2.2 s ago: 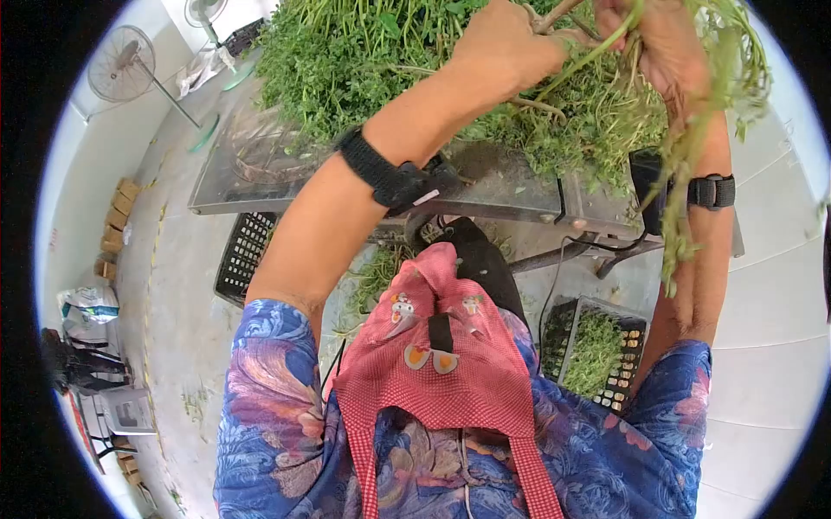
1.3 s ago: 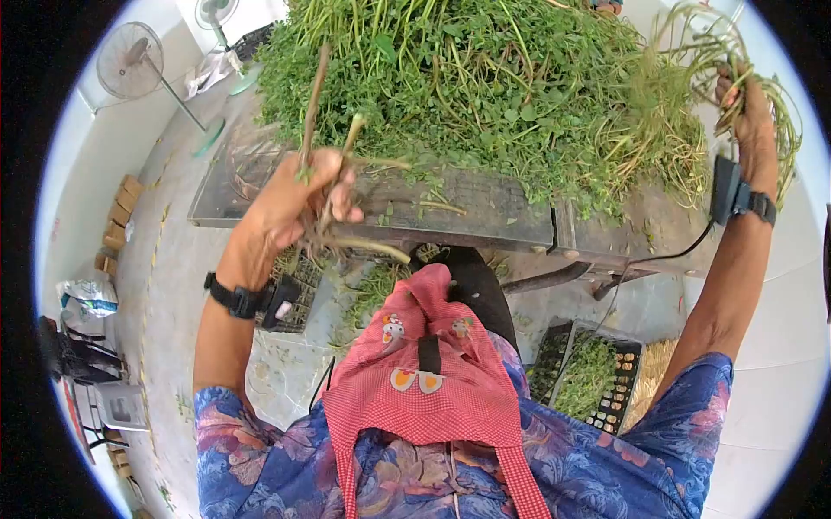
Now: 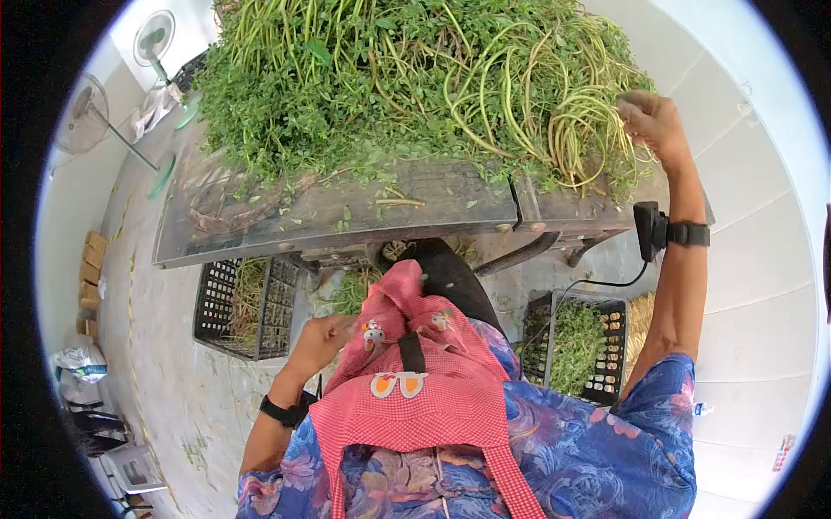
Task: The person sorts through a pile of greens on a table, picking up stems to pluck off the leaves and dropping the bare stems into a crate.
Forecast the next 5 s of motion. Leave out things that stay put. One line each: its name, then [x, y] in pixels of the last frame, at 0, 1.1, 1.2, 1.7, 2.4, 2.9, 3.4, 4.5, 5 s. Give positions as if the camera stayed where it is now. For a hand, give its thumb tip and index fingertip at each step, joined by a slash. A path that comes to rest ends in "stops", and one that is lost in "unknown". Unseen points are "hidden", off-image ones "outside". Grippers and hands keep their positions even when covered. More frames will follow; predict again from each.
branched green stem with brown base: hidden hidden hidden outside [156, 128] [249, 157] [323, 200] [376, 242] [342, 270]
left hand: [351, 332]/[353, 323] [443, 143]/[476, 109] [438, 125]/[463, 101] outside unknown
right hand: [617, 110]/[616, 111] [472, 149]/[468, 131] [473, 137]/[474, 114] [503, 138]/[505, 113] [519, 112]/[528, 90] [480, 127]/[472, 126] [400, 228]/[403, 216] [401, 268]/[399, 258] [498, 237]/[475, 217]

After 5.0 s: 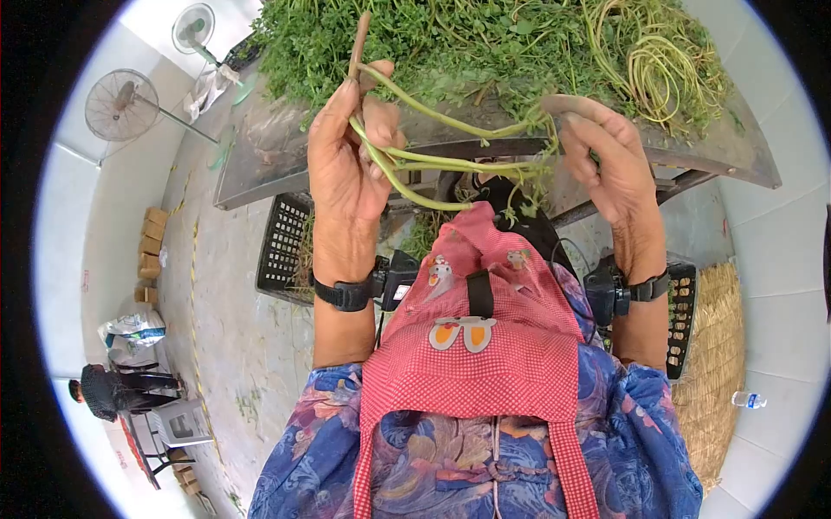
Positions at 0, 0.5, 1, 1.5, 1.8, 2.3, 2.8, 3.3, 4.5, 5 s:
branched green stem with brown base: [409, 149] [408, 130] [406, 143] [403, 132] [369, 127] [385, 129] [385, 133] [371, 131] [360, 131] [385, 127]
left hand: [343, 85]/[387, 67] [327, 104]/[407, 85] [435, 126]/[449, 133] [439, 119]/[454, 127] [389, 107]/[416, 112] [396, 110]/[426, 122] [400, 113]/[428, 127] [387, 105]/[415, 111] [359, 103]/[394, 112] [382, 99]/[415, 110]
right hand: [571, 122]/[545, 106] [484, 136]/[487, 143] [483, 139]/[493, 138] [482, 146]/[489, 139] [597, 87]/[588, 90] [517, 167]/[509, 165] [501, 190]/[496, 191] [569, 140]/[563, 151] [640, 222]/[646, 219] [572, 192]/[567, 160]

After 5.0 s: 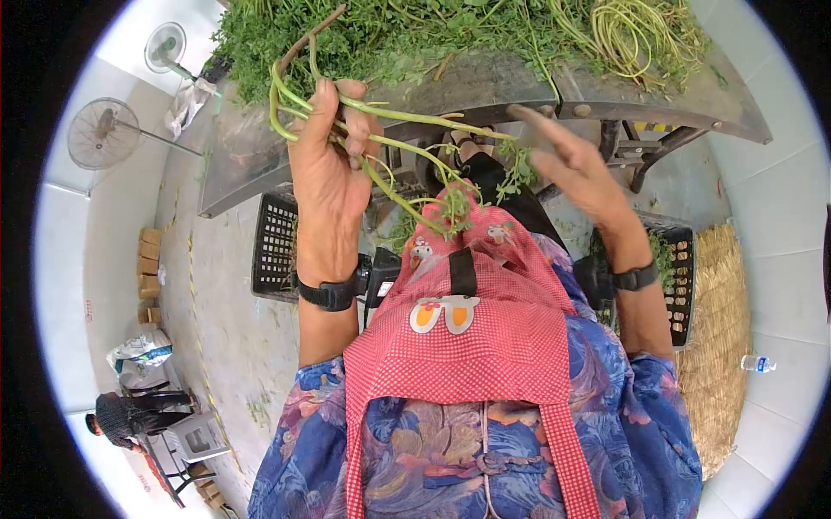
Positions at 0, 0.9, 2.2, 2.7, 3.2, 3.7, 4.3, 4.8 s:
branched green stem with brown base: [327, 112] [337, 123] [342, 115] [355, 93] [360, 96] [338, 104] [351, 111] [340, 111]
thin leafy sprig: hidden hidden [481, 44] [438, 94] [442, 94] [460, 94] [513, 96] [528, 101]
small clump of plucked leaves: hidden hidden hidden hidden hidden [554, 106] [496, 168] [679, 199]
left hand: [321, 85]/[354, 90] [355, 99]/[390, 106] [366, 95]/[376, 94] [399, 82]/[398, 73] [398, 83]/[398, 78] [376, 83]/[377, 80] [377, 90]/[379, 86] [359, 89]/[366, 86]
right hand: [539, 154]/[530, 122] [530, 148]/[531, 159] [490, 45]/[491, 35] [444, 104]/[455, 95] [424, 104]/[434, 79] [543, 53]/[523, 73] [467, 135]/[471, 163] [687, 177]/[675, 188]

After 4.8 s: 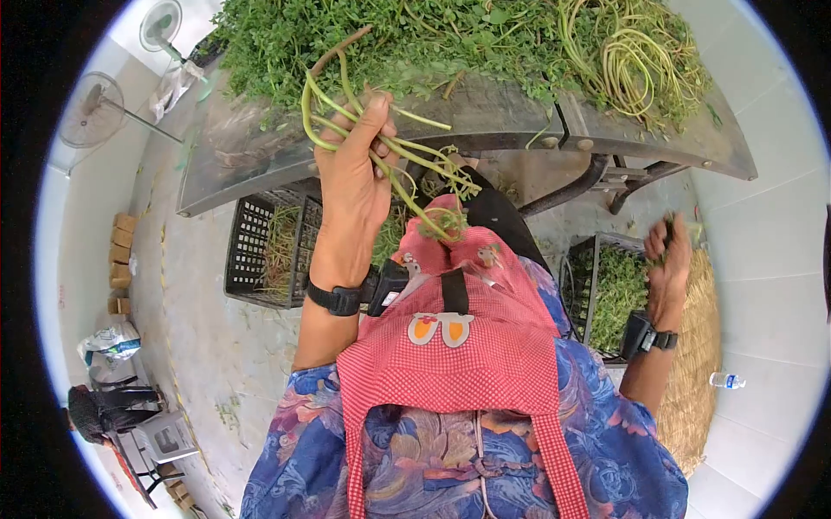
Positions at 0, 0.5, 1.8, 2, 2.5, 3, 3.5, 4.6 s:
branched green stem with brown base: [353, 125] [349, 125] [376, 149] [345, 137] [378, 142] [369, 141] [326, 151] [310, 151]
handful of leafy stem tips: hidden hidden [512, 179] [557, 179] [447, 227] [487, 217] [546, 168] [489, 223]
left hand: [378, 104]/[383, 100] [365, 96]/[367, 96] [366, 105]/[378, 105] [325, 94]/[341, 92] [359, 98]/[376, 99] [344, 103]/[364, 105] [296, 102]/[311, 105] [277, 119]/[281, 123]
right hand: [677, 216]/[663, 225] [589, 164]/[592, 136] [509, 186]/[509, 180] [541, 186]/[527, 187] [443, 241]/[428, 226] [480, 213]/[477, 205] [542, 171]/[535, 172] [482, 228]/[472, 224]

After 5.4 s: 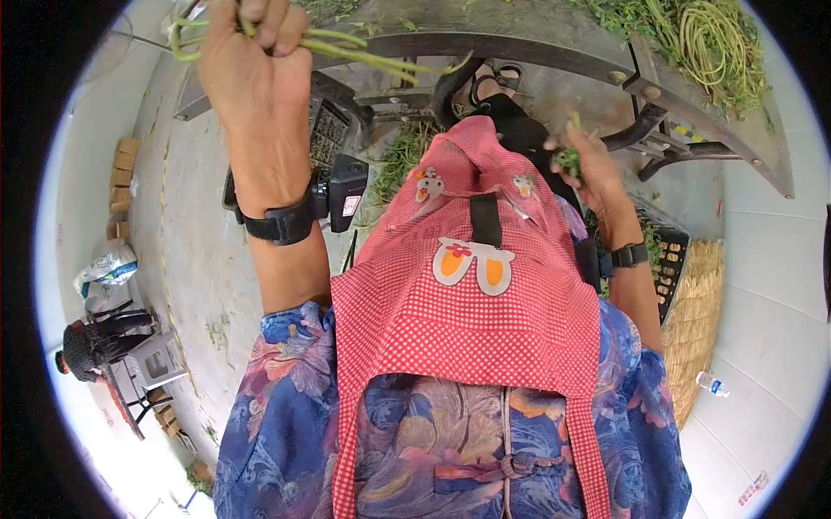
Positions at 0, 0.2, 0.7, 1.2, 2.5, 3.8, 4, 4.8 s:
branched green stem with brown base: [273, 36] [250, 53] [240, 102] [306, 67] [283, 167] hidden hidden hidden
handful of leafy stem tips: [569, 153] [509, 134] [493, 130] [474, 78] [585, 160] hidden hidden hidden
left hand: outside [228, 12]/[242, 9] [205, 71]/[212, 70] [285, 39]/[297, 43] [272, 191]/[272, 178] [446, 163]/[447, 154] [482, 93]/[492, 85] outside/[365, 4]
right hand: [568, 125]/[560, 134] [503, 142]/[502, 135] [483, 136]/[479, 140] [459, 75]/[435, 78] [584, 152]/[581, 162] [608, 253]/[603, 253] [611, 247]/[604, 247] [589, 154]/[582, 154]

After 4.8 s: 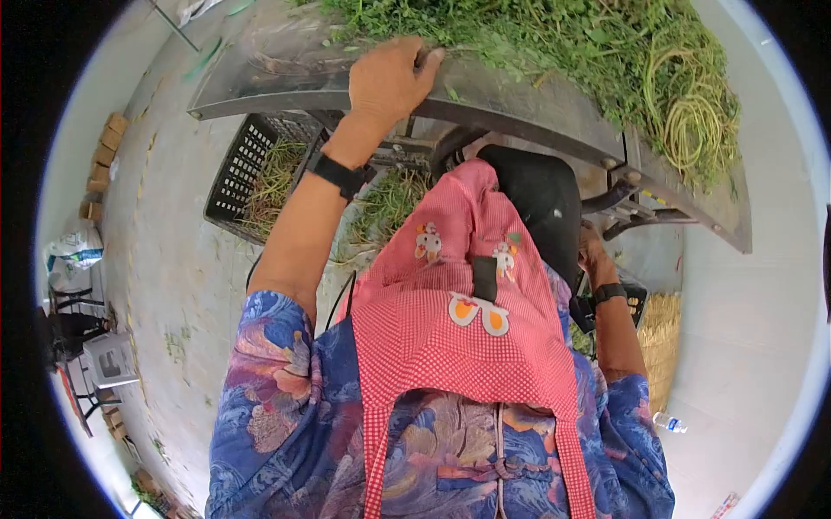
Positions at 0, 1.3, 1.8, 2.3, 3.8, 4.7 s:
few long pale green stems: hidden hidden [663, 61] [663, 61] [667, 69] [596, 15]
left hand: [441, 54]/[414, 58] [435, 52]/[413, 55] [440, 53]/[423, 60] [438, 53]/[424, 58] [645, 103]/[662, 106] outside
right hand: [568, 221]/[561, 221] [564, 202]/[556, 196] [538, 197]/[529, 188] [538, 177]/[519, 178] [694, 139]/[710, 125] [644, 53]/[654, 38]

